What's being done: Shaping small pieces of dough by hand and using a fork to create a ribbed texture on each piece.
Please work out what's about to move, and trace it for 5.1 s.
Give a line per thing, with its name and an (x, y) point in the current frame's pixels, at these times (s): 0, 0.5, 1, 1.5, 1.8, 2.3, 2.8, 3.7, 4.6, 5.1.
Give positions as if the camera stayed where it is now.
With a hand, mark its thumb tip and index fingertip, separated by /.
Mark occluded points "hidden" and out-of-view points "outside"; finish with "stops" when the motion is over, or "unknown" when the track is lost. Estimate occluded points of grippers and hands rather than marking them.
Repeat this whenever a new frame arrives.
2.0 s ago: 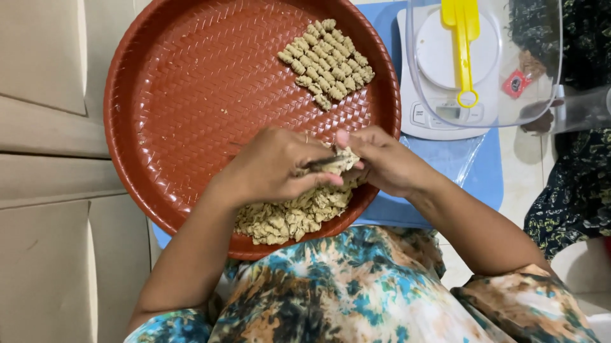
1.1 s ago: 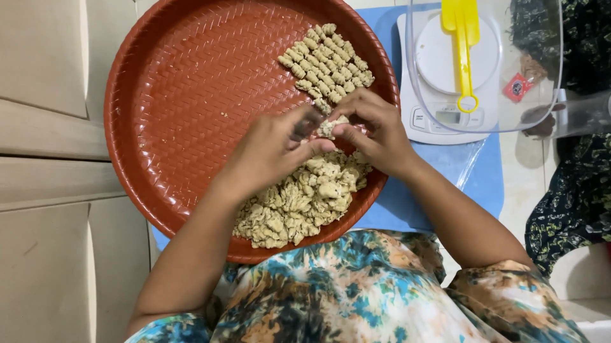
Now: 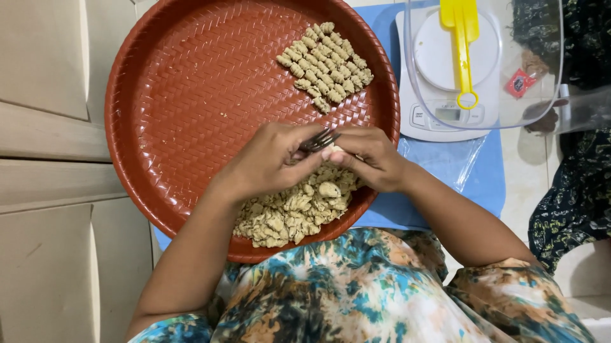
metal fork: (313, 143) (320, 162) (314, 165) (313, 158) (294, 135) (300, 124) (312, 133) (308, 122) (316, 139) (318, 140)
small piece of dough: (331, 152) (340, 172) (352, 157) (342, 119) (343, 107) (331, 131) (335, 138) hidden (326, 132) (327, 131)
left hand: (323, 156)/(331, 146) (327, 174)/(333, 159) (323, 185)/(325, 177) (319, 179)/(304, 172) (325, 152)/(306, 146) (324, 143)/(322, 124) (329, 144)/(327, 136) (324, 138)/(318, 147) (320, 147)/(329, 154) (320, 150)/(326, 161)
right hand: (325, 155)/(338, 167) (340, 164)/(362, 183) (354, 156)/(357, 178) (352, 111)/(328, 117) (343, 120)/(326, 98) (329, 142)/(317, 121) (333, 143)/(346, 158) (323, 140)/(323, 125) (327, 131)/(324, 128) (333, 132)/(325, 137)

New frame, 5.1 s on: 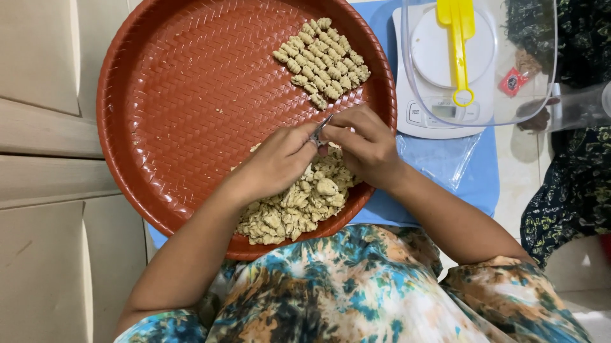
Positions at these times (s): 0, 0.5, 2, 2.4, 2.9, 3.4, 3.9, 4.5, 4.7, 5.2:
metal fork: (316, 135) (314, 135) (314, 133) (309, 145) (310, 146) (311, 146) (312, 147) (311, 144) (314, 145) (314, 150)
small piece of dough: (325, 127) (325, 126) (329, 126) (333, 128) (335, 132) (323, 109) (341, 126) (336, 127) (337, 131) (340, 142)
left hand: (318, 146)/(323, 157) (322, 149)/(323, 162) (321, 147)/(317, 167) (333, 143)/(304, 170) (329, 137)/(316, 167) (312, 121)/(320, 146) (329, 149)/(336, 135) (332, 142)/(316, 161) (336, 144)/(320, 157) (336, 146)/(316, 157)
right hand: (331, 128)/(322, 133) (334, 122)/(323, 128) (337, 118)/(335, 110) (336, 126)/(333, 126) (361, 94)/(355, 97) (322, 154)/(326, 154) (334, 125)/(339, 124) (339, 121)/(334, 101) (332, 125)/(332, 124) (344, 113)/(341, 123)

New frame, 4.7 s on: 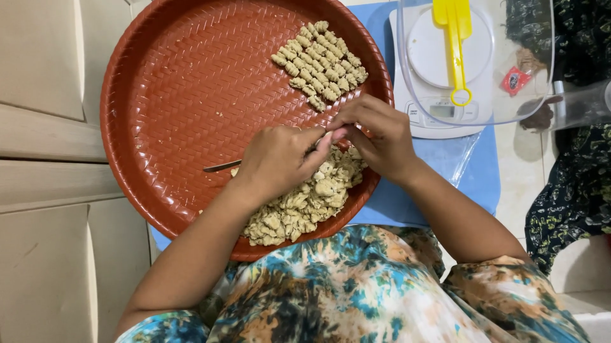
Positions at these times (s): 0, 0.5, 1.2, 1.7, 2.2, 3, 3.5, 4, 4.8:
metal fork: (310, 147) (311, 152) (299, 120) hidden hidden (302, 142) (289, 131) (311, 141) (305, 141)
small piece of dough: (333, 133) (337, 143) (311, 109) (327, 127) (325, 123) (323, 132) (308, 115) (322, 131) (324, 132)
left hand: (332, 145)/(317, 158) (332, 147)/(312, 158) (299, 128)/(311, 143) (315, 151)/(321, 159) (326, 130)/(314, 166) (331, 134)/(302, 168) (311, 125)/(293, 152) (319, 152)/(302, 161) (314, 148)/(306, 164)
right hand: (328, 126)/(327, 125) (340, 115)/(338, 124) (317, 181)/(318, 170) (317, 140)/(322, 128) (329, 131)/(339, 112) (332, 130)/(336, 129) (312, 189)/(309, 192) (317, 134)/(318, 122) (324, 126)/(323, 125)

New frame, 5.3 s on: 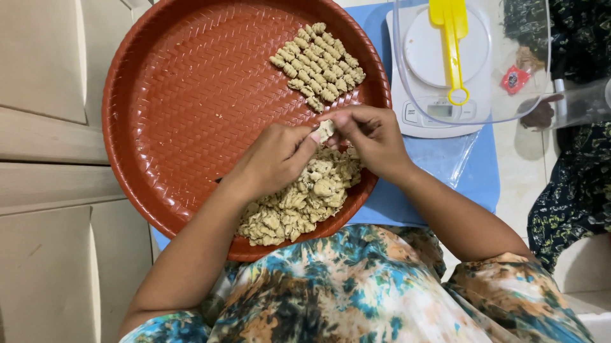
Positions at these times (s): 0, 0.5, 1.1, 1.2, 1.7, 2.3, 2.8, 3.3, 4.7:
small piece of dough: (325, 131) (325, 134) (326, 119) (328, 117) (329, 119) (327, 122) (327, 124) (326, 131) (327, 132)
left hand: (315, 146)/(305, 164) (327, 138)/(306, 169) (314, 132)/(319, 154) (317, 132)/(324, 156) (319, 128)/(325, 158) (320, 124)/(319, 163) (330, 122)/(318, 164) (319, 127)/(307, 172) (327, 146)/(321, 169)
right hand: (334, 116)/(321, 119) (331, 123)/(322, 127) (340, 117)/(331, 107) (330, 127)/(331, 105) (326, 137)/(326, 106) (324, 130)/(323, 117) (328, 129)/(320, 125) (328, 136)/(320, 131) (337, 117)/(336, 127)

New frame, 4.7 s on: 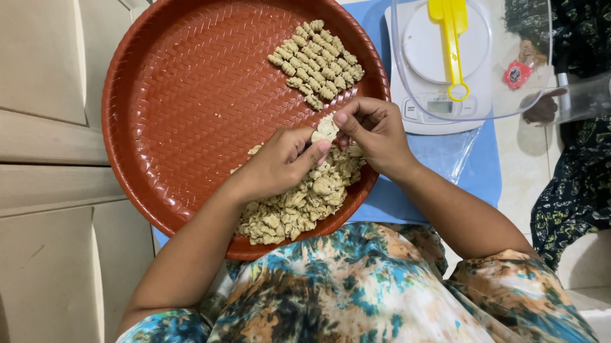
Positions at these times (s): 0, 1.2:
small piece of dough: (326, 131) (320, 142)
left hand: (325, 144)/(320, 167) (326, 144)/(291, 170)
right hand: (335, 115)/(334, 125) (326, 124)/(332, 129)

